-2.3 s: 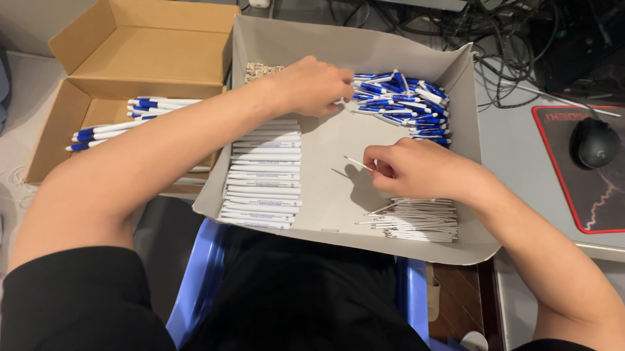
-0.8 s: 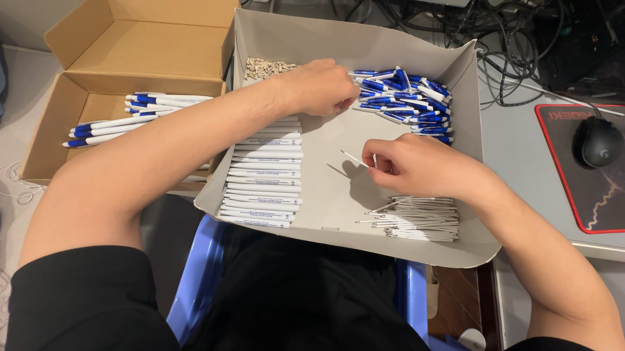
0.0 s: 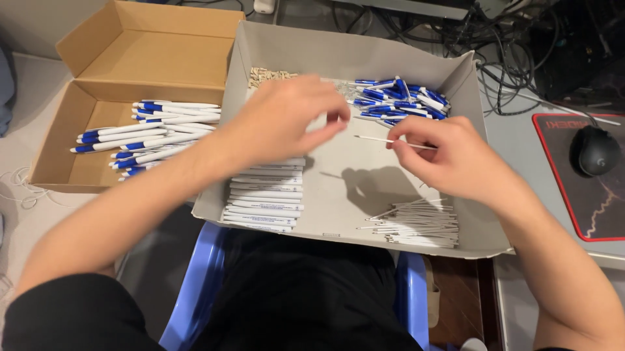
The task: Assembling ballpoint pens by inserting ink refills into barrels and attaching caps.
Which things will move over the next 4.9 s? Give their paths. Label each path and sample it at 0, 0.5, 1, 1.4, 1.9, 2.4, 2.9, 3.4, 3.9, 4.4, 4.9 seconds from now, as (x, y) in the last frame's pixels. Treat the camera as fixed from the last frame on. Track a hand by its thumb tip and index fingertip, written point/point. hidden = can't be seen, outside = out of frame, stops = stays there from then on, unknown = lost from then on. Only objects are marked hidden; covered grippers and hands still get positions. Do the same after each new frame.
thin white ink refill: (395, 142) (380, 156) (381, 154) (381, 153) (381, 151) (381, 151) (381, 150) (381, 152) (375, 159) (385, 146) (382, 148)
small metal spring: hidden (341, 153) (343, 153) (343, 149) (343, 149) (344, 147) (344, 147) (344, 149) (352, 156) (353, 149) (354, 142)
left hand: (340, 121)/(339, 126) (332, 151)/(332, 152) (331, 153)/(332, 155) (330, 149)/(333, 152) (329, 151)/(332, 153) (332, 148)/(334, 149) (329, 148)/(332, 149) (331, 151)/(334, 151) (349, 152)/(339, 158) (364, 158)/(354, 134) (261, 67)/(271, 78)
right hand: (399, 147)/(395, 154) (383, 157)/(377, 161) (384, 155)/(374, 160) (384, 155)/(375, 159) (384, 153)/(375, 156) (384, 152)/(374, 156) (386, 151)/(378, 156) (382, 153)/(374, 156) (375, 157)/(370, 168) (382, 145)/(377, 159) (377, 150)/(372, 157)

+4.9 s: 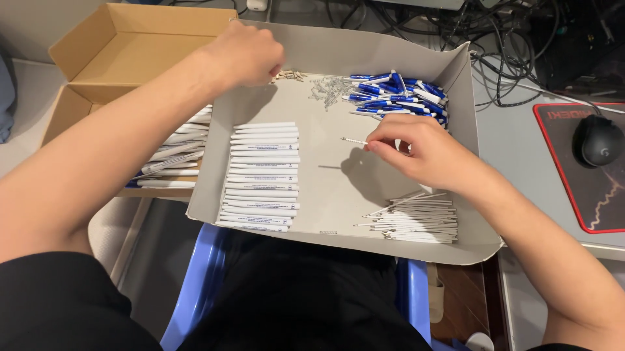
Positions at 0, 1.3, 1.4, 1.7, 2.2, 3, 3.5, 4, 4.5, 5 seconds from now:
thin white ink refill: (377, 145) (375, 163) (374, 163) (374, 163) (379, 145) (381, 135) (374, 135) hidden hidden hidden
white pen barrel: (266, 125) (266, 125) (266, 125) (264, 126) (285, 98) (318, 134) (322, 138) (328, 140) (312, 103) (302, 90)
left hand: (256, 66)/(266, 77) (262, 74)/(269, 85) (280, 99)/(280, 103) (271, 128)/(269, 124) (291, 98)/(294, 93) (320, 135)/(329, 135) (325, 141)/(335, 139) (329, 141)/(337, 137) (309, 99)/(324, 83) (302, 90)/(299, 80)
right hand: (371, 147)/(367, 154) (372, 164)/(373, 167) (372, 163)/(373, 167) (371, 161)/(370, 165) (372, 145)/(367, 152) (379, 135)/(367, 138) (380, 134)/(367, 134) (400, 110)/(386, 81) (409, 152)/(406, 149) (396, 149)/(393, 135)

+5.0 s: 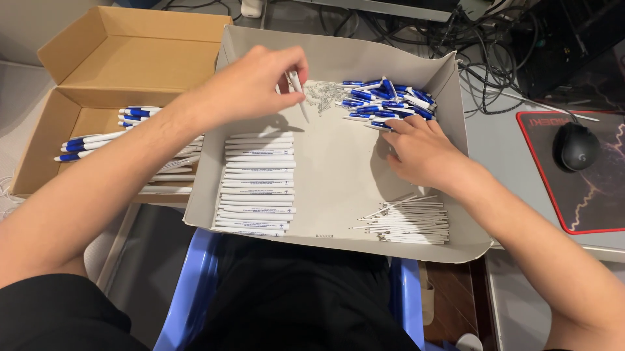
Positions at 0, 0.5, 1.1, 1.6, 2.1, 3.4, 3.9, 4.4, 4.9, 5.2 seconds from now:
white pen barrel: (299, 96) (316, 126) (329, 130) (358, 131) (356, 130) (359, 133) hidden hidden hidden hidden
blue pen cap with white clip: hidden (374, 152) (361, 146) stops
left hand: (300, 96)/(298, 86) (310, 131)/(318, 116) (328, 138)/(328, 118) (335, 75)/(324, 58) (256, 77)/(264, 86) (341, 120)/(351, 125) (348, 132)/(350, 134) (355, 137)/(349, 138) (353, 145)/(351, 138) (355, 146)/(350, 144)
right hand: (390, 154)/(387, 140) (383, 164)/(377, 159) (360, 154)/(353, 145) (360, 157)/(350, 148) (359, 158)/(350, 148) (358, 156)/(355, 151) (358, 156)/(357, 152) (357, 157)/(354, 154) (356, 152)/(356, 153) (356, 152)/(355, 154)

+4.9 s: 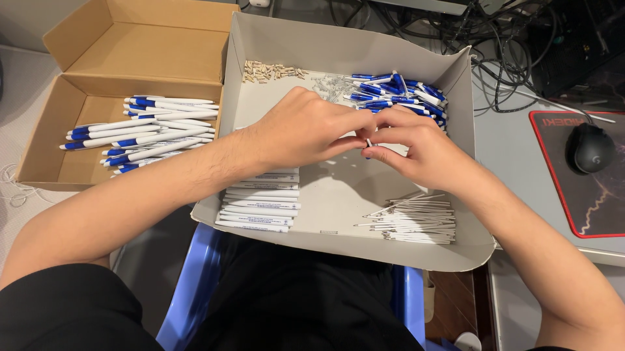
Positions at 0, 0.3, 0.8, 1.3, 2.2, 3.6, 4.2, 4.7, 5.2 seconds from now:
white pen barrel: hidden hidden (369, 121) (369, 120) (376, 113) (329, 136) (326, 149) stops
blue pen cap with white clip: (368, 145) (369, 146) (370, 149) (373, 148) (379, 146) (384, 135) (372, 150) stops
left hand: (362, 142)/(361, 135) (365, 143)/(359, 141) (368, 137)/(362, 138) (364, 141)/(364, 144) (364, 140)/(376, 146) (331, 136)/(337, 136) (335, 149)/(341, 147) (336, 157)/(345, 149) (345, 155)/(356, 146)
right hand: (365, 149)/(364, 150) (365, 149)/(364, 151) (369, 143)/(372, 149) (370, 140)/(369, 145) (372, 132)/(368, 139) (381, 140)/(372, 130) (374, 154)/(360, 146) (371, 155)/(359, 134) (367, 159)/(368, 141)

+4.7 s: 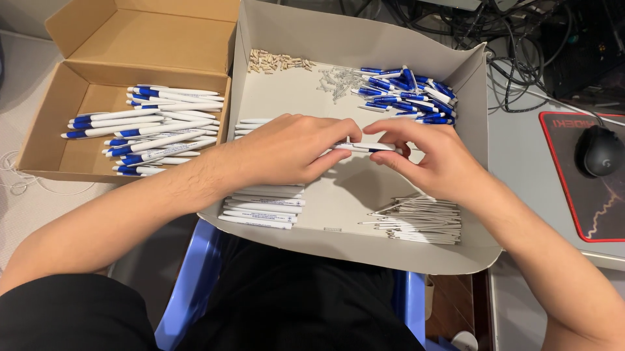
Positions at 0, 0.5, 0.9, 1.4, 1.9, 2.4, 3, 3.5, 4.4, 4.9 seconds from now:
blue pen cap with white clip: (378, 148) (378, 148) (376, 146) (375, 150) (374, 145) (376, 153) (374, 156) (372, 156) (372, 157) (377, 162)
left hand: (344, 153)/(353, 145) (354, 150)/(365, 142) (352, 148)/(356, 145) (355, 151)/(370, 146) (350, 148)/(360, 146) (352, 157)/(358, 152) (351, 163)/(357, 151) (352, 155)/(355, 154) (351, 155)/(355, 155) (348, 165)/(354, 157)
right hand: (380, 152)/(368, 130) (375, 156)/(377, 137) (380, 144)/(373, 143) (385, 135)/(389, 169) (386, 151)/(379, 143) (383, 141)/(386, 172) (381, 155)/(374, 154) (378, 152)/(368, 159) (378, 162)/(370, 152) (378, 147)/(388, 178)

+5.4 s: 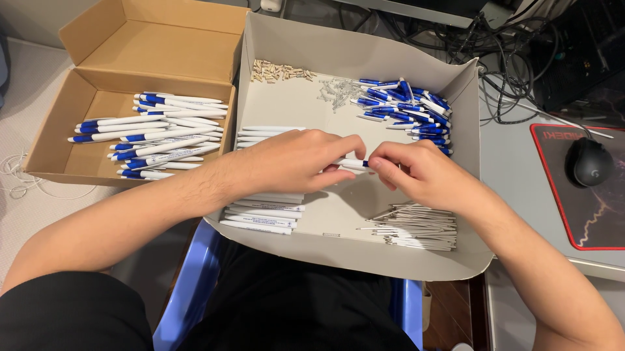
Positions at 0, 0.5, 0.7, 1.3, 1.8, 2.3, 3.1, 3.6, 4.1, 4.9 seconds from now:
white pen barrel: (332, 162) (330, 160) (332, 160) (332, 161) (332, 160) (334, 159) (231, 14) (181, 107) (188, 113) hidden
blue pen cap with white clip: (374, 167) (372, 163) (374, 164) (377, 164) (377, 160) (377, 159) outside (147, 86) hidden hidden
thin white ink refill: hidden hidden hidden hidden hidden hidden hidden (395, 211) (396, 211) (389, 174)
left hand: (351, 174)/(356, 161) (352, 164)/(361, 161) (352, 173)/(361, 158) (350, 168)/(352, 165) (354, 164)/(345, 169) (350, 163)/(347, 167) (243, 24)/(233, 38) (135, 79)/(141, 118) (167, 121)/(154, 143) (312, 90)/(318, 93)
right hand: (377, 160)/(379, 179) (375, 169)/(370, 164) (378, 163)/(379, 177) (376, 167)/(370, 164) (373, 167)/(364, 164) (374, 160)/(365, 163) (377, 171)/(383, 186) (383, 177)/(386, 189) (391, 215)/(392, 217) (380, 176)/(381, 178)

